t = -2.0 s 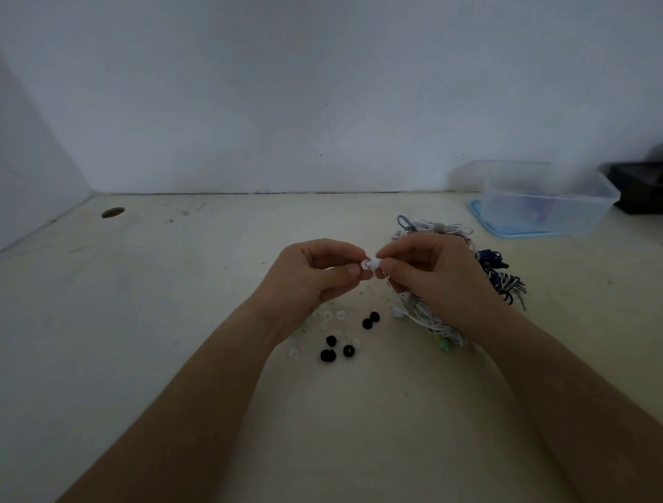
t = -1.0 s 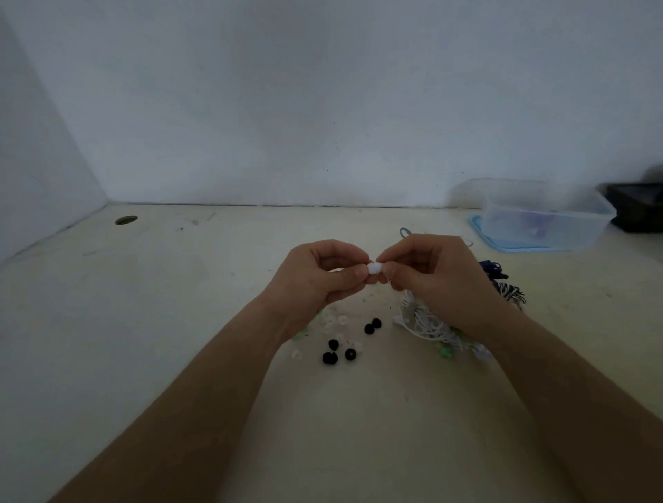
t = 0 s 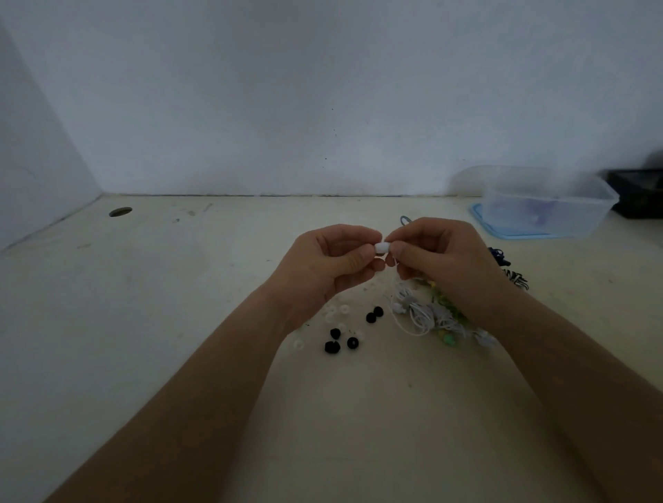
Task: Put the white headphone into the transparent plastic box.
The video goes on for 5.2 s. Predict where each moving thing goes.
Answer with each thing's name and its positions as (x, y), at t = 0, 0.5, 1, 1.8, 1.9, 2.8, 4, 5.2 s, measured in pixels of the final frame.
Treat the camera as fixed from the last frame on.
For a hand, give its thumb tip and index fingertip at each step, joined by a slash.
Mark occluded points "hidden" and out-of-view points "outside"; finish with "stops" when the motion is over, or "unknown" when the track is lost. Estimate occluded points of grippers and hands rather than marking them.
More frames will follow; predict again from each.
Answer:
white earphones: (413, 311) (403, 301) (422, 300) (422, 304) (421, 304) stops
left hand: (375, 252)/(382, 240) (378, 247)/(382, 229) (407, 289)/(407, 278) (357, 270)/(368, 269) (358, 287)/(364, 285) (365, 259)/(369, 247) (365, 263)/(369, 249) (371, 260)/(379, 245)
right hand: (390, 247)/(384, 243) (387, 303)/(372, 298) (419, 235)/(421, 239) (410, 234)/(397, 235) (400, 245)/(391, 240) (382, 259)/(379, 252) (384, 260)/(378, 250) (384, 262)/(383, 250)

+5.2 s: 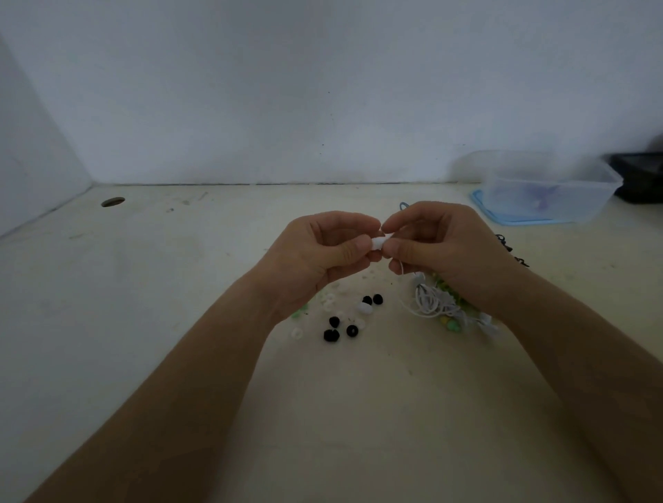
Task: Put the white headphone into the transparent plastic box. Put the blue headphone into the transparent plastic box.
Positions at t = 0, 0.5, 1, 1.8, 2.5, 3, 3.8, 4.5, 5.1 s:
white earphones: (425, 295) (425, 297) (412, 257) (570, 122) hidden hidden hidden (547, 197) (547, 197)
dark blue earphones: (501, 242) (501, 242) (501, 242) (501, 242) (501, 242) (487, 210) (486, 115) (501, 237) (471, 338)
left hand: (371, 245)/(379, 229) (381, 242)/(381, 224) (389, 264)/(371, 244) (558, 113)/(555, 107) (472, 139)/(476, 141) (413, 189)/(421, 189) (464, 223)/(452, 187) (413, 287)/(421, 262) (393, 282)/(396, 255)
right hand: (384, 247)/(383, 235) (408, 332)/(401, 304) (411, 212)/(412, 215) (599, 65)/(597, 57) (519, 157)/(508, 154) (459, 239)/(483, 224) (471, 126)/(465, 118) (457, 219)/(448, 224) (432, 287)/(441, 302)

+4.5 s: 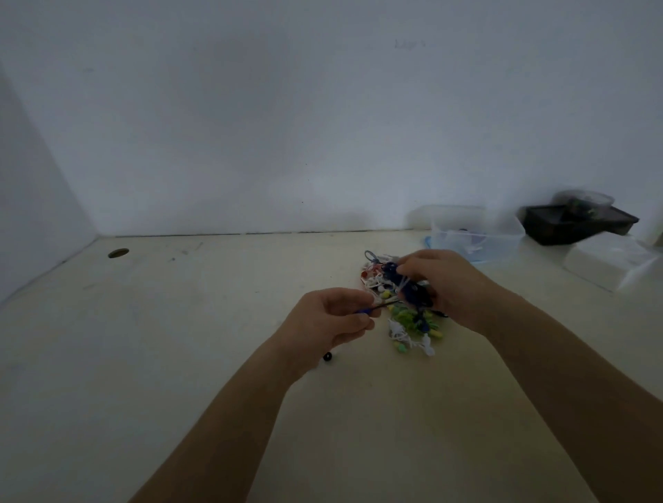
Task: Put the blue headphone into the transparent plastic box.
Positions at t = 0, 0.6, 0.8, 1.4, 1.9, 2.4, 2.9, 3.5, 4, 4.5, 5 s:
dark blue earphones: (411, 290) (398, 352) (391, 356) (362, 328) stops
left hand: (368, 322)/(373, 304) (355, 318)/(357, 299) (361, 316)/(362, 295) (305, 286)/(317, 285) (313, 313)/(321, 314) (314, 292)/(319, 291) (330, 298)/(330, 274) (330, 298)/(330, 273) (333, 295)/(330, 280) (335, 298)/(335, 288) (335, 299)/(336, 289)
right hand: (398, 271)/(392, 274) (384, 321)/(390, 332) (368, 289)/(363, 295) (373, 270)/(357, 275) (357, 280)/(344, 280) (344, 296)/(341, 290) stops

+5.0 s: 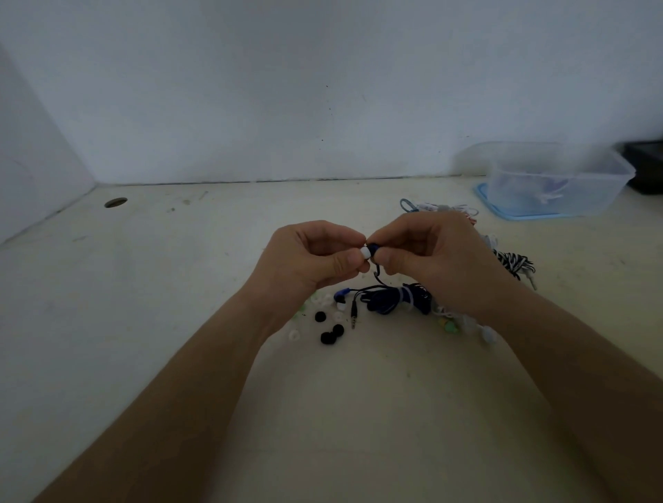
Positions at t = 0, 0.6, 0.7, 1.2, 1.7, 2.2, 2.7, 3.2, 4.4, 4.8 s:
dark blue earphones: (395, 299) (395, 299) (395, 299) (396, 299) (396, 298) (395, 299) (395, 299) (399, 304) (400, 311) (400, 312)
white ear tip: (365, 253) (365, 254) (365, 255) (371, 245) (391, 231) hidden hidden hidden (420, 249) (417, 253)
left hand: (361, 257)/(363, 243) (363, 259)/(363, 244) (363, 260)/(363, 246) (348, 262)/(353, 259) (346, 285)/(349, 280) (337, 275)/(354, 273) (342, 288)/(353, 276) (371, 259)/(368, 238) (353, 294)/(357, 295) (349, 265)/(349, 268)
right hand: (376, 252)/(368, 242) (377, 253)/(367, 242) (375, 254)/(366, 244) (378, 243)/(366, 233) (387, 235)/(380, 233) (399, 241)/(375, 248) (399, 241)/(379, 247) (379, 230)/(384, 254) (379, 244)/(377, 242) (379, 252)/(376, 248)

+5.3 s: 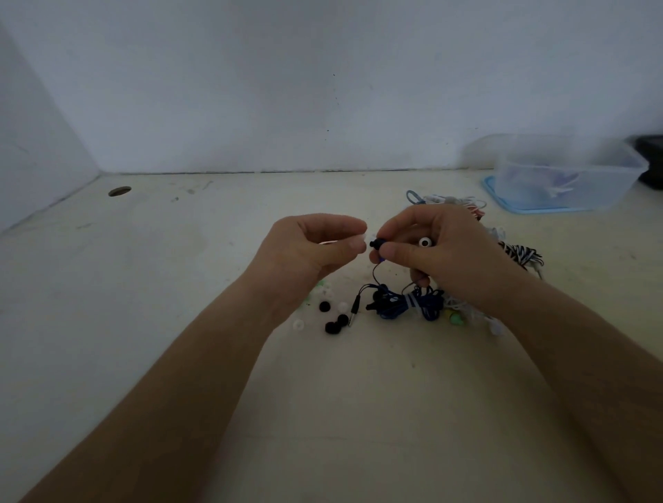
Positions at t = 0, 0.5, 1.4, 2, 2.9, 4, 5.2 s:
dark blue earphones: (406, 303) (407, 303) (407, 302) (406, 303) (407, 304) (409, 302) (414, 292)
white ear tip: (363, 240) (366, 240) (371, 245) (372, 246) (375, 248) (378, 247) hidden
left hand: (360, 245)/(363, 229) (361, 249)/(366, 231) (370, 248)/(370, 235) (369, 249)/(370, 237) (371, 249)/(373, 239) (378, 251)/(376, 240) (431, 316)/(421, 271)
right hand: (380, 245)/(380, 241) (383, 239)/(379, 236) (383, 243)/(379, 243) (382, 243)/(379, 242) (384, 243)/(381, 243) (380, 246)/(383, 244) (413, 224)/(403, 220)

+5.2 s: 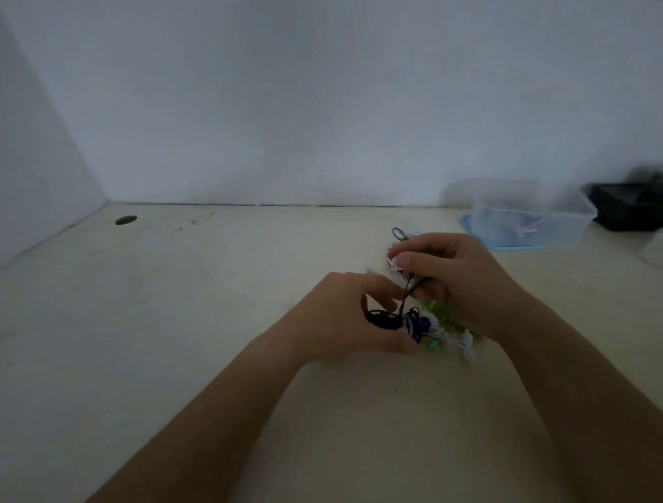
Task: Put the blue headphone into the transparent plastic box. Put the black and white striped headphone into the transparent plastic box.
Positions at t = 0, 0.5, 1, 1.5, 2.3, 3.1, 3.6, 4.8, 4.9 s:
dark blue earphones: (400, 320) (413, 275) (514, 175) (511, 211) stops
black and white striped earphones: (489, 289) (489, 289) (489, 289) (489, 289) (489, 289) (455, 231) (449, 287) (435, 309) (431, 302)
left hand: (412, 342)/(404, 301) (414, 284)/(422, 262) (514, 175)/(495, 168) (534, 177)/(515, 170) (428, 228)/(434, 227) (415, 273)/(423, 254) (400, 303)/(407, 288) (306, 292)/(311, 285) (291, 286)/(301, 281)
right hand: (396, 261)/(388, 258) (448, 217)/(438, 219) (558, 157)/(560, 160) (567, 173)/(563, 180) (475, 280)/(471, 268) (462, 227)/(444, 222) (460, 284)/(423, 275) (399, 303)/(391, 304) (394, 289)/(391, 295)

